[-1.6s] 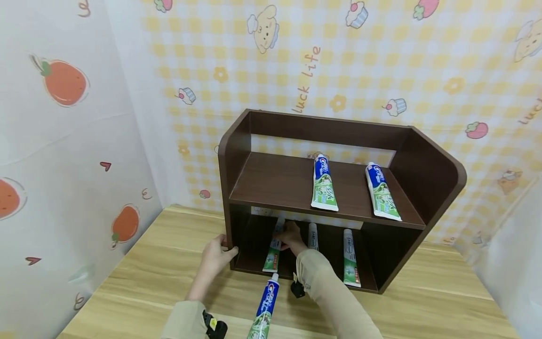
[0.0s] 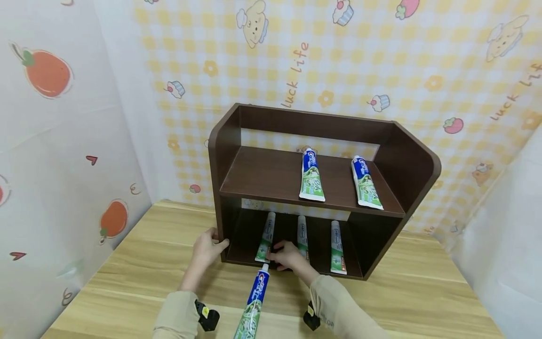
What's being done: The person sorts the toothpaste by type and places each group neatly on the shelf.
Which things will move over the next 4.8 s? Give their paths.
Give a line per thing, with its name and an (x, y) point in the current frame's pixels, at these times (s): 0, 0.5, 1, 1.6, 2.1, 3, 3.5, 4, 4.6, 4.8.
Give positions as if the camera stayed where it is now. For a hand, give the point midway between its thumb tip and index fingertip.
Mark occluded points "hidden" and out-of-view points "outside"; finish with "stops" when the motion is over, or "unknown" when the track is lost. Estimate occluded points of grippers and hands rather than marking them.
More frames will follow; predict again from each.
blue and green Crest toothpaste tube: (254, 302) (254, 302) (254, 303) (252, 303) (255, 305) (263, 293) (265, 287) (264, 281) (262, 269) (261, 267)
right hand: (267, 254) (265, 271) (255, 288) (253, 291) (255, 294) (260, 277) (263, 269) (262, 257) (261, 243) (259, 239)

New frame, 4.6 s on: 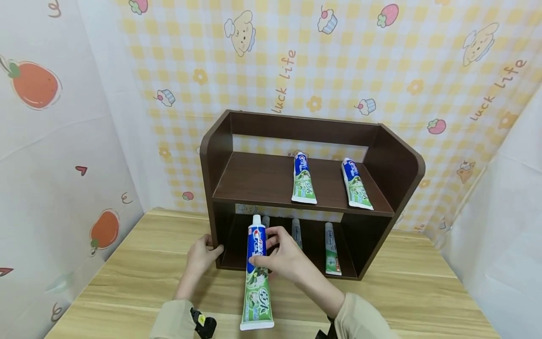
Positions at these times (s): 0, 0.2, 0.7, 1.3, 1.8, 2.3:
blue and green Crest toothpaste tube: (257, 273) (255, 271) (254, 255) (253, 232) (253, 208) (253, 183)
right hand: (255, 247) (254, 243) (251, 229) (251, 207) (253, 186) (253, 166)

